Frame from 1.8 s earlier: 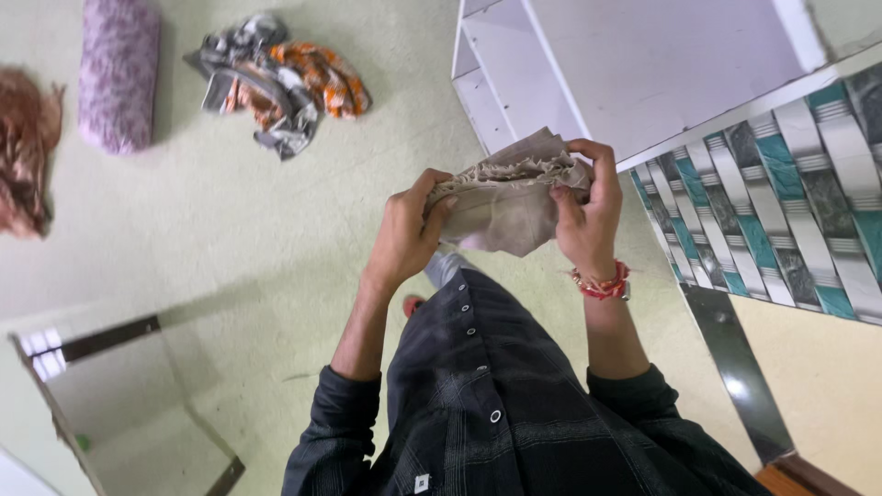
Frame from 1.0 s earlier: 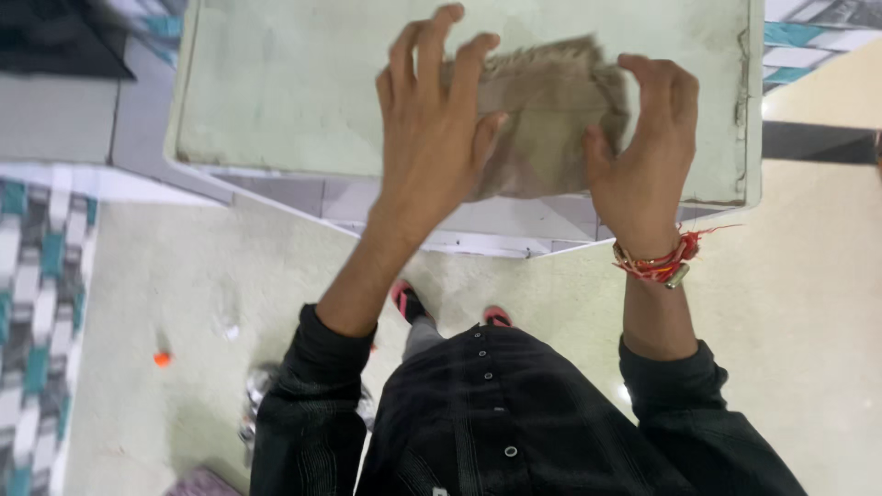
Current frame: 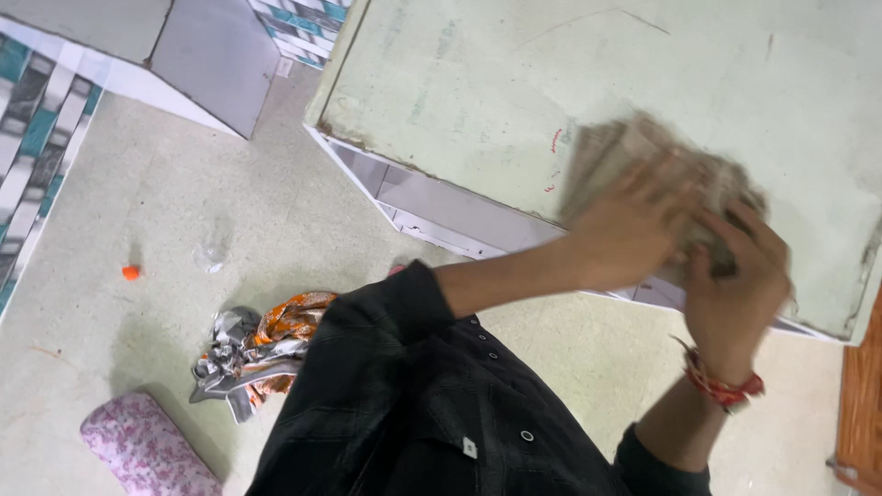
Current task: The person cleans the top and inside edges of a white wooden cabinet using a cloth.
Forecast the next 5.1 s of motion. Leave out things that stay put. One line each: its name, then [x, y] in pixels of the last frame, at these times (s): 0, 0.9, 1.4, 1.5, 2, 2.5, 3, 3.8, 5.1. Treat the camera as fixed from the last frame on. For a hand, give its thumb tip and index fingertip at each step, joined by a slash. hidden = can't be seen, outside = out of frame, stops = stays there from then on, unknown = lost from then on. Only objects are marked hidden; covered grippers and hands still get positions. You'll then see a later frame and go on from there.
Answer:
folded beige cloth: [659, 190] [520, 175] [536, 156] [476, 124] [558, 148] [371, 71] [560, 165] [577, 181] [427, 109]
left hand: [677, 260]/[688, 195] [549, 227]/[544, 153] [523, 211]/[553, 149] [462, 187]/[486, 111] [543, 169]/[578, 126] [338, 129]/[344, 45] [535, 208]/[563, 162] [555, 214]/[579, 161] [386, 144]/[426, 100]
right hand: [709, 253]/[709, 222] [557, 232]/[557, 180] [572, 207]/[562, 160] [482, 189]/[498, 130] [576, 196]/[580, 161] [375, 116]/[370, 81] [577, 194]/[602, 156] [589, 212]/[604, 165] [432, 146]/[446, 105]

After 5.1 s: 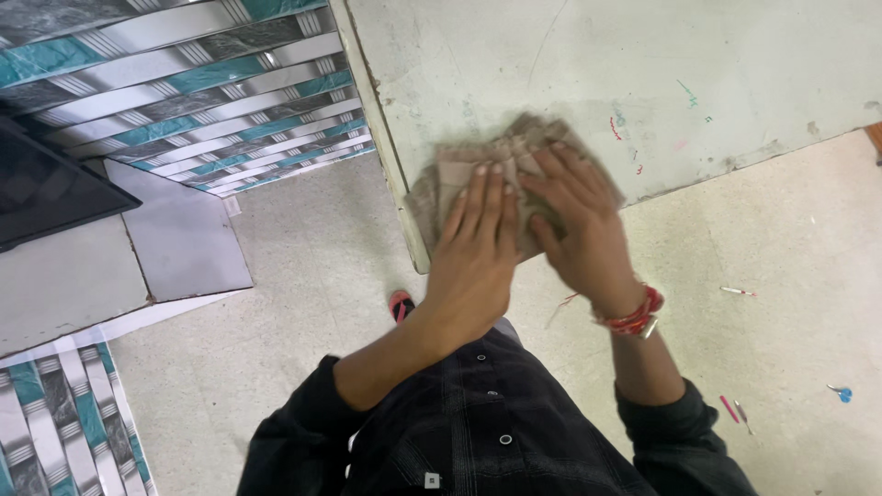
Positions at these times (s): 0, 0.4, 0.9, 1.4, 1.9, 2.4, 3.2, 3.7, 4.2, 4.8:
folded beige cloth: [507, 190] [580, 136] [529, 167] [506, 169] [546, 143] [494, 194] [546, 165] [455, 180] [471, 177] [450, 124]
left hand: [498, 242]/[505, 185] [559, 186]/[570, 126] [528, 215]/[524, 161] [496, 237]/[500, 176] [537, 175]/[539, 116] [492, 245]/[493, 189] [542, 217]/[541, 159] [439, 231]/[434, 173] [432, 220]/[477, 177] [416, 150]/[473, 112]
right hand: [529, 213]/[522, 175] [593, 143]/[600, 93] [556, 182]/[538, 139] [525, 190]/[518, 141] [571, 151]/[574, 95] [531, 212]/[518, 173] [573, 183]/[575, 142] [453, 218]/[453, 164] [458, 230]/[484, 189] [418, 194]/[455, 151]

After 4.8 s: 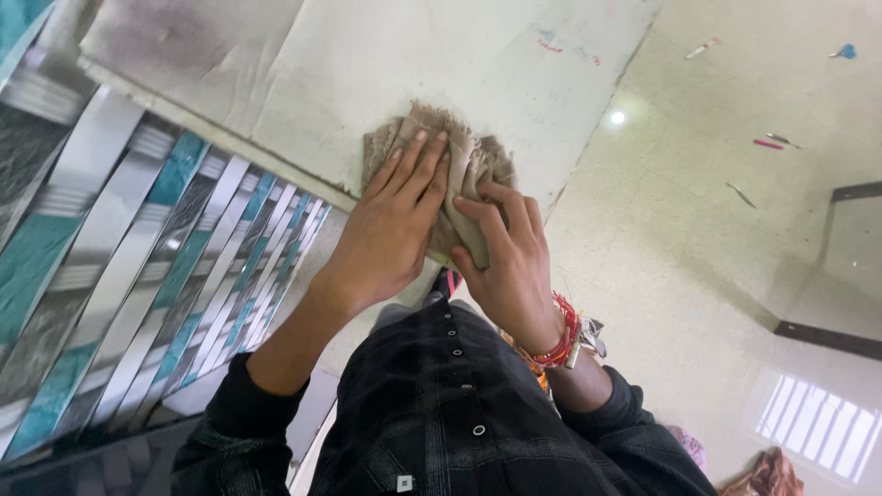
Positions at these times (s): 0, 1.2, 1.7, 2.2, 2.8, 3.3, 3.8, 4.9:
folded beige cloth: [438, 179] [324, 131] [369, 129] [265, 90] [122, 43] [325, 45] [211, 56] [363, 99]
left hand: [428, 219]/[445, 153] [320, 178]/[334, 122] [329, 158]/[368, 134] [264, 147]/[279, 100] [146, 99]/[127, 38] [319, 74]/[350, 28] [210, 101]/[223, 42] [344, 142]/[376, 99]
right hand: [460, 251]/[465, 199] [349, 180]/[351, 145] [372, 167]/[384, 119] [289, 151]/[286, 106] [159, 105]/[116, 42] [327, 105]/[339, 46] [234, 117]/[212, 57] [372, 155]/[378, 106]

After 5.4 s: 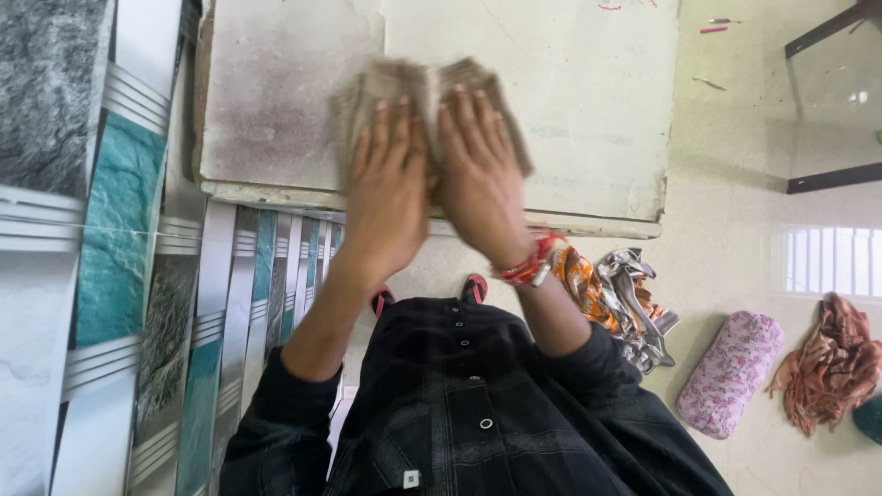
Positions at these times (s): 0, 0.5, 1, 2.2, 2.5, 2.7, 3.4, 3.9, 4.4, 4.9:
folded beige cloth: [430, 131] [572, 129] [449, 157] [314, 104] [481, 95] [414, 67] [417, 90] [238, 137] [448, 68] [264, 62]
left hand: [422, 169]/[414, 121] [573, 174]/[571, 121] [446, 205]/[435, 156] [323, 141]/[315, 86] [488, 139]/[491, 86] [414, 101]/[411, 48] [432, 139]/[424, 71] [266, 180]/[227, 128] [449, 113]/[457, 50] [276, 94]/[257, 35]
right hand: [449, 158]/[446, 103] [600, 174]/[596, 128] [469, 194]/[453, 142] [352, 145]/[328, 89] [511, 149]/[512, 93] [438, 113]/[432, 54] [454, 155]/[440, 93] [291, 177]/[247, 130] [482, 129]/[472, 74] [296, 108]/[274, 46]

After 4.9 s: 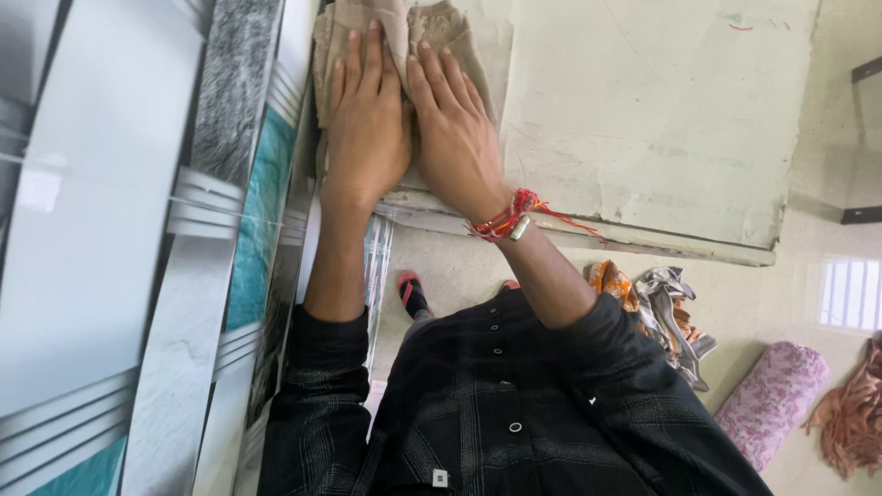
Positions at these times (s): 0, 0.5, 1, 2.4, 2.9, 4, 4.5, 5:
folded beige cloth: [400, 72] [502, 69] [460, 90] [407, 120] [607, 154] [671, 193] [737, 143] [721, 126]
left hand: [403, 103]/[393, 46] [498, 91]/[497, 27] [469, 137]/[462, 83] [419, 169]/[399, 116] [586, 199]/[599, 150] [664, 242]/[660, 188] [726, 180]/[731, 129] [689, 166]/[709, 112]
right hand: [423, 118]/[415, 58] [511, 119]/[518, 64] [483, 149]/[481, 113] [433, 165]/[424, 108] [622, 217]/[637, 166] [688, 230]/[692, 190] [763, 192]/[768, 140] [739, 174]/[763, 114]

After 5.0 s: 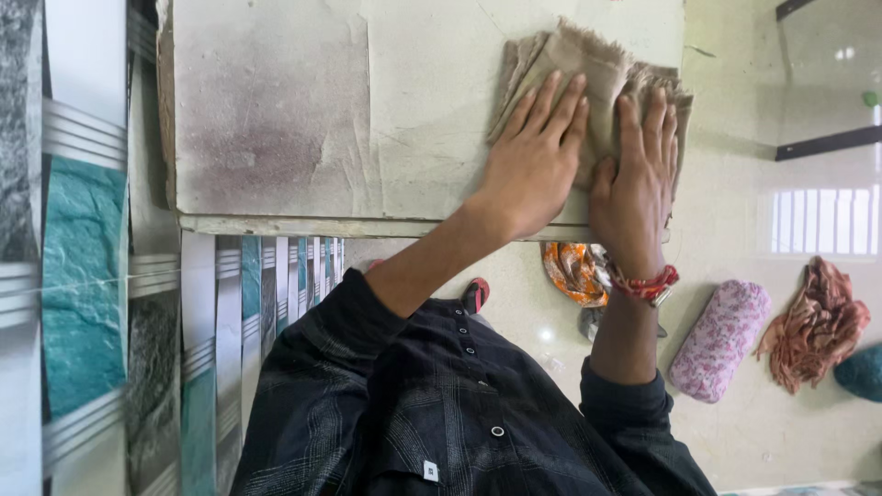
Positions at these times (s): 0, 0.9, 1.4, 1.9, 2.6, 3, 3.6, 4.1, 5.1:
folded beige cloth: [593, 110] [375, 99] [402, 165] [594, 181] [619, 92] [621, 123] [660, 155] outside outside
left hand: [566, 157]/[580, 96] [350, 147]/[356, 99] [404, 214]/[390, 153] [606, 244]/[592, 184] [646, 156]/[621, 99] [664, 166]/[631, 140] [695, 168]/[648, 168] [681, 7]/outside outside
right hand: [617, 160]/[632, 94] [390, 133]/[394, 67] [425, 214]/[413, 154] [615, 205]/[615, 163] [651, 117]/[639, 68] [660, 131]/[642, 101] [686, 141]/[664, 140] outside outside

